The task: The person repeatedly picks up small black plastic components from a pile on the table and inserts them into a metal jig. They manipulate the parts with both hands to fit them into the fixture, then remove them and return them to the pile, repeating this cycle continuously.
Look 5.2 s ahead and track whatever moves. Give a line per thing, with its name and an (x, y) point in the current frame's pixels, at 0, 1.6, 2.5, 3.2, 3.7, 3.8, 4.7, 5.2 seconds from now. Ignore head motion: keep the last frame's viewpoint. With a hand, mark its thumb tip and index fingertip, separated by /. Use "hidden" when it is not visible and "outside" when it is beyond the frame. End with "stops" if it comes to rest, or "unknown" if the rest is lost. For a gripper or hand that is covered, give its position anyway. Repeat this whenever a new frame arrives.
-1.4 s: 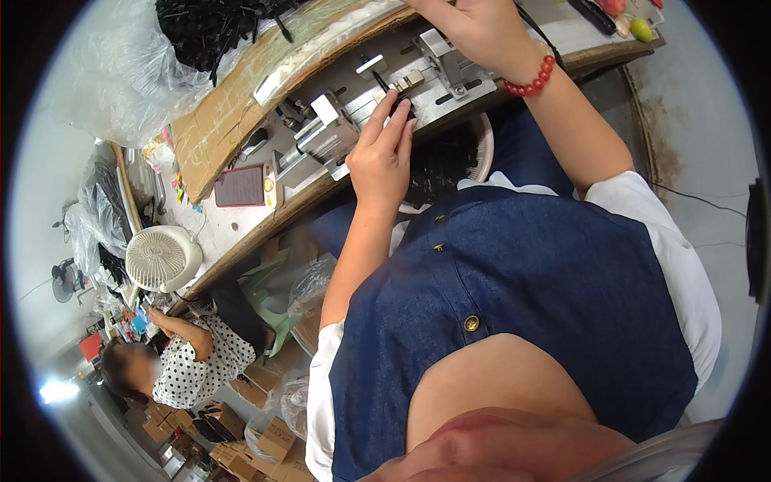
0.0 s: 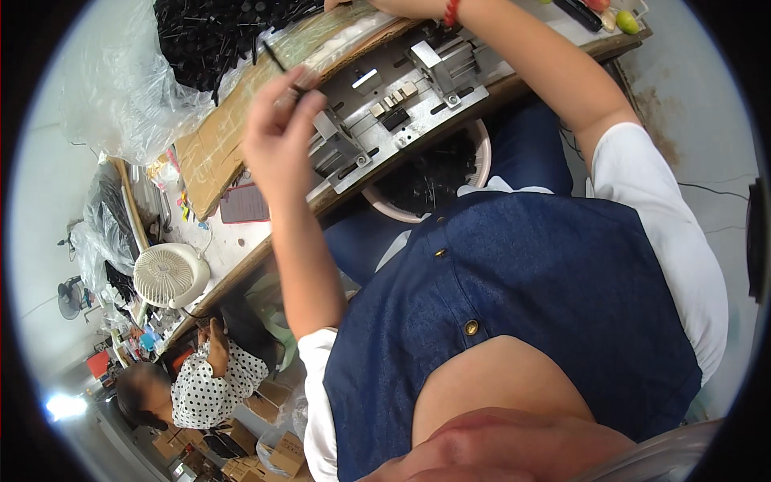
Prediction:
black plastic stemmed part: hidden (372, 30) (387, 120) hidden hidden hidden hidden hidden
black plastic stemmed part: hidden (239, 51) (230, 47) (384, 114) (397, 136) hidden hidden hidden
black plastic stemmed part: hidden hidden hidden hidden hidden hidden (313, 85) (385, 114)
left hand: (315, 95)/(303, 74) (240, 56)/(232, 38) (228, 45)/(227, 34) (404, 137)/(400, 119) (310, 91)/(304, 71) (258, 61)/(250, 51) (325, 106)/(319, 84) (401, 140)/(399, 121)
right hand: (353, 8)/(333, 10) (388, 51)/(366, 37) (399, 123)/(393, 107) outside (418, 133)/(407, 120) (418, 140)/(406, 130) outside outside

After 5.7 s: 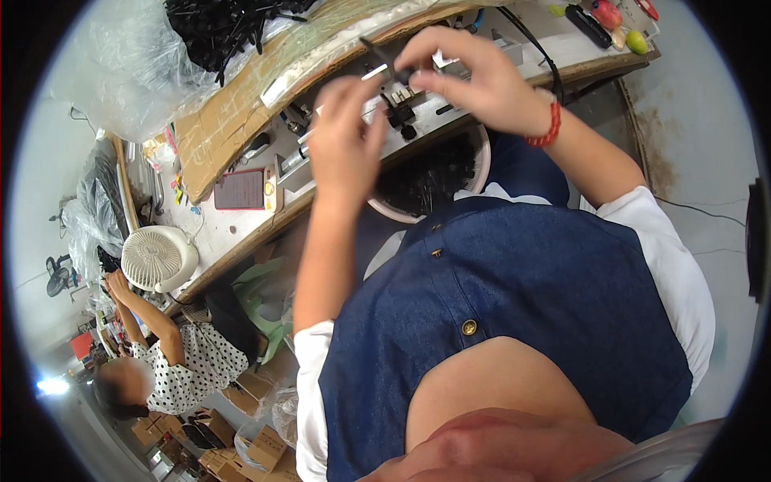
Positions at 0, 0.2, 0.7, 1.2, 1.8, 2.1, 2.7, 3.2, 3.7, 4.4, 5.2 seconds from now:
black plastic stemmed part: (390, 64) (400, 106) (398, 110) hidden hidden hidden hidden hidden hidden hidden hidden
black plastic stemmed part: hidden hidden (291, 7) (391, 113) (386, 101) (401, 137) hidden hidden hidden hidden hidden
black plastic stemmed part: hidden hidden hidden hidden hidden (426, 75) (390, 104) hidden hidden hidden hidden
black plastic stemmed part: hidden hidden hidden hidden hidden hidden (282, 11) (279, 33) (273, 47) (273, 46) (389, 112)
left hand: (376, 99)/(374, 72) (300, 3)/outside (303, 8)/(292, 2) (402, 136)/(395, 118) (410, 130)/(403, 107) (319, 62)/(331, 35) (281, 15)/outside (284, 36)/(280, 24) (281, 46)/(275, 29) (283, 41)/(276, 29) (400, 140)/(398, 119)
right hand: (419, 89)/(405, 75) (426, 135)/(416, 122) (407, 98)/(405, 77) outside outside (433, 85)/(421, 71) (417, 129)/(406, 118) outside outside outside outside

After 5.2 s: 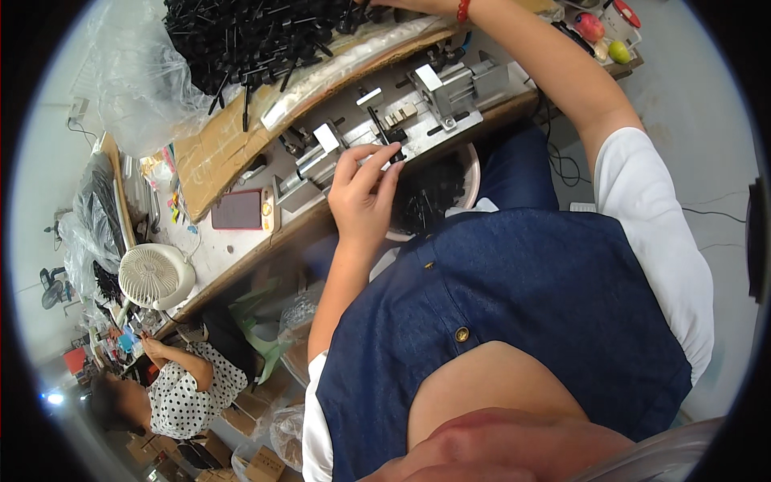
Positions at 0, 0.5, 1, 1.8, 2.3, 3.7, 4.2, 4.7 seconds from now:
black plastic stemmed part: hidden hidden (401, 124) (398, 143) hidden hidden hidden hidden
black plastic stemmed part: hidden hidden hidden (246, 72) (385, 136) hidden hidden hidden
black plastic stemmed part: hidden hidden hidden hidden hidden (383, 127) (402, 151) hidden
black plastic stemmed part: hidden hidden hidden hidden hidden (255, 83) (253, 88) (388, 130)
left hand: (395, 162)/(392, 142) (403, 155)/(402, 136) (267, 127)/(282, 91) (237, 61)/(225, 51) (396, 160)/(388, 142) (252, 83)/(252, 73) (266, 99)/(257, 81) (409, 156)/(402, 140)
right hand: (373, 1)/outside (422, 24)/(419, 32) (421, 152)/(412, 138) (397, 89)/(393, 71) outside (410, 150)/(401, 144) (392, 22)/(399, 16) outside

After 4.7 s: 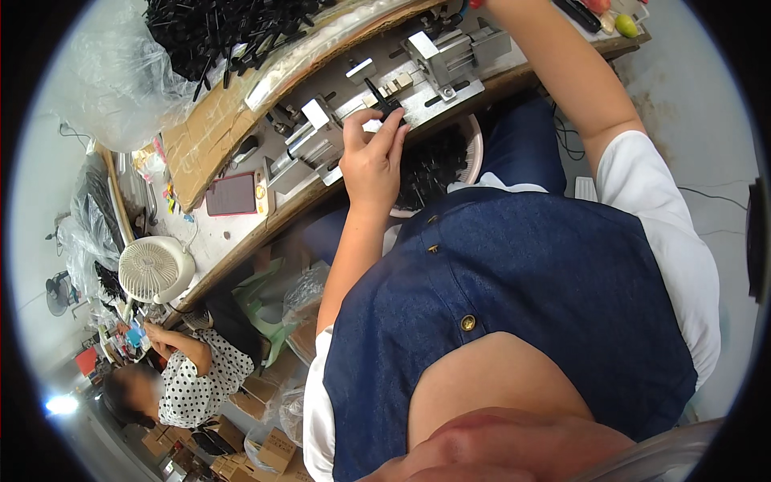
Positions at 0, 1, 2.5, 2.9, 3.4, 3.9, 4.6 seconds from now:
black plastic stemmed part: hidden hidden (383, 100) (393, 116) hidden hidden hidden
black plastic stemmed part: hidden hidden hidden (406, 90) (375, 101) hidden hidden
black plastic stemmed part: hidden hidden hidden hidden (233, 49) (220, 68) (381, 99)
left hand: (405, 128)/(398, 111) (247, 66)/(253, 45) (402, 124)/(397, 106) (360, 106)/(365, 80) (247, 37)/(246, 29) (220, 50)/(216, 43) (400, 123)/(395, 108)
right hand: outside (414, 127)/(400, 116) outside (416, 102)/(408, 85) (409, 124)/(398, 116) outside outside

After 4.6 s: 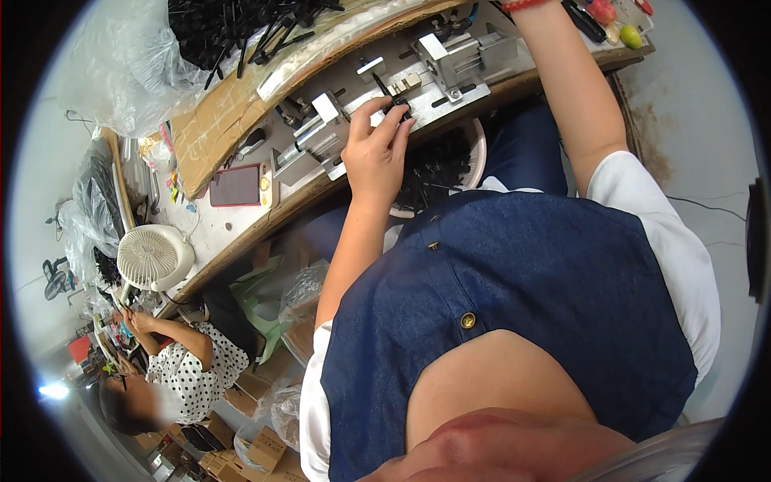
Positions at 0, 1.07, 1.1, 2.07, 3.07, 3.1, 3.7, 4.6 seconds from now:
black plastic stemmed part: hidden (269, 44) (269, 44) (392, 99) hidden hidden hidden hidden
black plastic stemmed part: hidden hidden hidden hidden (386, 99) (387, 98) (399, 125) hidden
black plastic stemmed part: hidden hidden hidden hidden (307, 19) (306, 20) (232, 31) (389, 101)
left hand: (407, 123)/(403, 108) (261, 50)/(262, 43) (261, 50)/(262, 44) (411, 124)/(406, 108) (305, 24)/(316, 11) (302, 26)/(314, 12) (208, 35)/(224, 29) (405, 125)/(403, 109)
right hand: outside (418, 124)/(406, 115) (419, 124)/(407, 115) outside (416, 123)/(404, 114) (416, 124)/(403, 114) (369, 14)/outside outside

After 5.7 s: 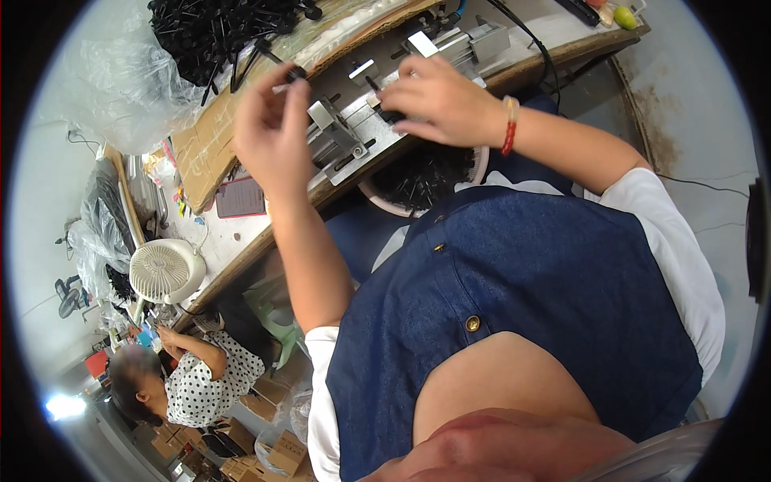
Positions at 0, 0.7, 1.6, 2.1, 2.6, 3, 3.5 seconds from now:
black plastic stemmed part: (286, 66) (383, 99) hidden hidden hidden hidden hidden
black plastic stemmed part: hidden hidden (319, 16) (238, 33) (384, 100) (382, 100) (382, 132)
black plastic stemmed part: hidden hidden hidden hidden hidden (402, 36) (383, 101)
left hand: (304, 84)/(293, 69) (400, 125)/(398, 104) (320, 16)/(310, 5) (249, 47)/(239, 34) (400, 124)/(397, 107) (400, 123)/(398, 105) (401, 172)/(401, 149)
right hand: (400, 115)/(392, 100) outside (413, 125)/(402, 111) outside outside (421, 45)/(398, 31) (414, 123)/(401, 115)

